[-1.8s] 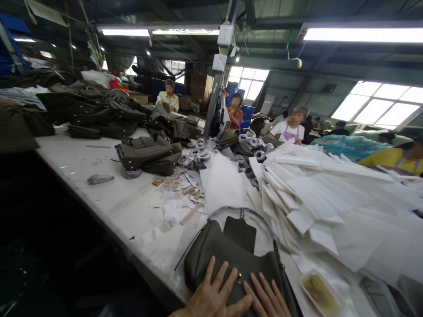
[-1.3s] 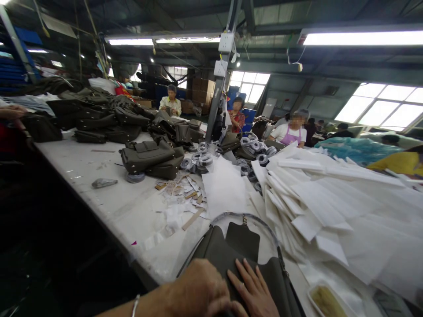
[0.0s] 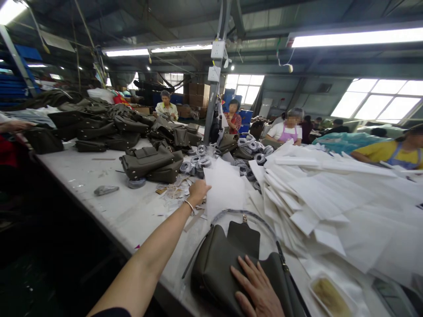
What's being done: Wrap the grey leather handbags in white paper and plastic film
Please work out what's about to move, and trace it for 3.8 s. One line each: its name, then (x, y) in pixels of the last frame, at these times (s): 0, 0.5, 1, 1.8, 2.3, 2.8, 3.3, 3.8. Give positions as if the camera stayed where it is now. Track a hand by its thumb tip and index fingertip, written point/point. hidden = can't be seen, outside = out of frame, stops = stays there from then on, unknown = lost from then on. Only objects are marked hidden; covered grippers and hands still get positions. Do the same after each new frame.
thin white wrapping sheet: (225, 188) (241, 190) (254, 260) (245, 270) (246, 266) stops
left hand: (209, 185)/(205, 185) (251, 214)/(248, 216) (266, 304)/(259, 296) outside/(258, 315) (242, 285)/(239, 275) outside/(247, 284) (239, 305)/(249, 283) (231, 295)/(246, 288)

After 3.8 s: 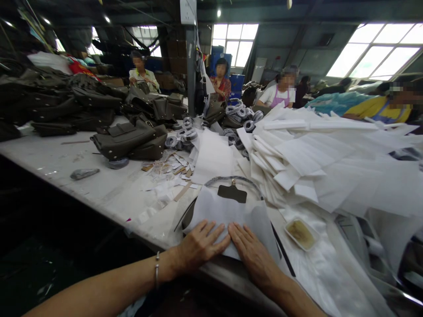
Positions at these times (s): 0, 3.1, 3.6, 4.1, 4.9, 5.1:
thin white wrapping sheet: (229, 224) (230, 221) (231, 216) (226, 215) (229, 218) (230, 217)
left hand: (217, 246)/(230, 239) (217, 218)/(223, 213) (224, 222)/(227, 214) (225, 210)/(228, 209) (220, 201)/(220, 202) (219, 203)/(221, 204)
right hand: (247, 249)/(227, 230) (230, 231)/(226, 228) unknown

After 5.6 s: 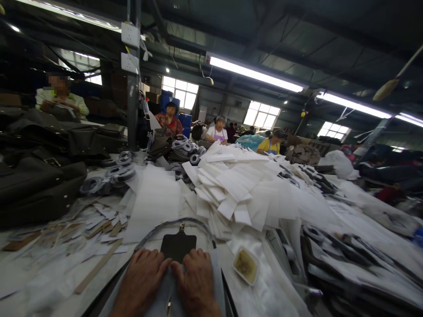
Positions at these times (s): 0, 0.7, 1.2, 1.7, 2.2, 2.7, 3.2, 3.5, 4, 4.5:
grey leather handbag: (171, 289) (173, 302) outside outside outside (169, 311) outside (165, 309) stops
thin white wrapping sheet: (169, 291) outside stops
left hand: (163, 262)/(166, 266) (168, 261)/(164, 261) (148, 264)/(158, 257) (167, 300)/outside outside outside outside outside outside outside
right hand: (176, 262)/(181, 269) (182, 255)/(198, 235) (189, 259)/(187, 275) (174, 274)/(181, 286) (175, 271)/(180, 283) (176, 269)/(182, 279) (172, 302)/(165, 311) outside/(163, 313) (173, 300)/(173, 303) (182, 278)/(191, 260)

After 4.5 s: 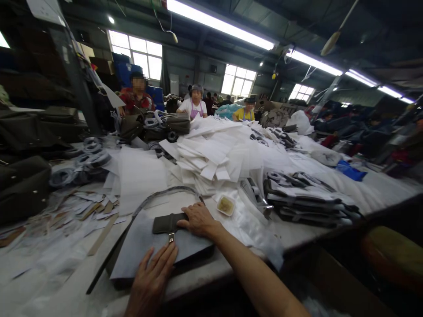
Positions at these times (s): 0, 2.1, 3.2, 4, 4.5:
white foam strip: hidden (210, 174) (207, 186) (169, 237) (171, 243)
left hand: (168, 264)/(179, 250) (174, 254)/(180, 250) (181, 259)/(182, 251) (182, 262)/(180, 258) (176, 265)/(178, 268)
right hand: (176, 223)/(182, 212) (207, 177)/(208, 170) (233, 177)/(226, 173) (189, 234)/(171, 230) (196, 240)/(174, 237)

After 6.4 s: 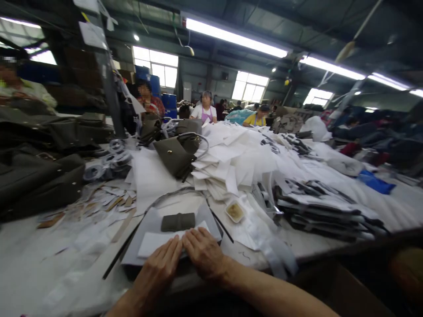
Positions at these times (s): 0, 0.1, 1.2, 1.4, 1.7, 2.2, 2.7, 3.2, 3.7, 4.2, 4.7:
grey leather handbag: (173, 238) (173, 238) (173, 238) (173, 238) (173, 238) (178, 243) (176, 247) (175, 246) (171, 246) (161, 259) (161, 259)
thin white wrapping sheet: (172, 235) (172, 235) (172, 235) (172, 235) (172, 235) (179, 235) (177, 238) (176, 237) (172, 241) (164, 252) (164, 252)
white foam strip: (174, 241) (174, 241) (174, 241) (174, 241) (174, 241) (185, 237) (186, 237) (185, 237) (178, 247) (178, 244) (172, 250)
pale blue plastic-wrapped roll: hidden hidden hidden hidden hidden hidden (192, 295) (172, 275) outside stops
left hand: (169, 257)/(184, 242) (167, 259)/(183, 243) (183, 262)/(190, 240) (183, 259)/(189, 241) (176, 265)/(186, 244) (174, 256)/(183, 242) (175, 251)/(187, 238) (178, 259)/(184, 243) (179, 259)/(186, 244) (190, 253)/(194, 240) (192, 262)/(195, 244)

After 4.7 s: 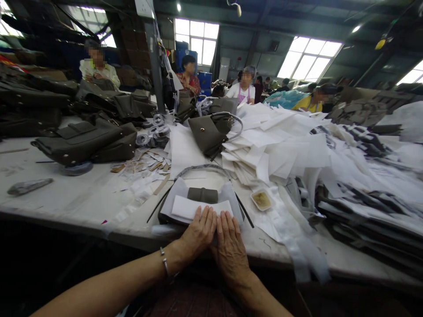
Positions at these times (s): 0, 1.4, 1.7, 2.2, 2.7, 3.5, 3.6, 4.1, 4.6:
grey leather handbag: (201, 208) (201, 208) (201, 208) (201, 208) (201, 208) (189, 213) stops
thin white wrapping sheet: (201, 204) (201, 204) (201, 204) (201, 204) (201, 204) (190, 209) stops
white foam strip: (202, 211) (202, 211) (202, 211) (202, 211) (202, 211) (191, 214) stops
pale blue plastic-wrapped roll: (187, 233) (187, 233) (187, 233) (187, 233) (187, 233) (173, 238) (172, 240) (163, 240) (163, 240)
left hand: (212, 228)/(216, 215) (201, 234)/(209, 222) (200, 232)/(209, 223) (198, 237)/(207, 228) (198, 235)/(206, 227) (202, 227)/(208, 221) stops
right hand: (213, 238)/(216, 218) (213, 238)/(207, 224) (210, 241)/(207, 224) (214, 242)/(206, 229) (211, 244)/(206, 230) (212, 232)/(207, 223) (212, 232)/(208, 223) (225, 219)/(225, 211) (267, 204)/(270, 200)

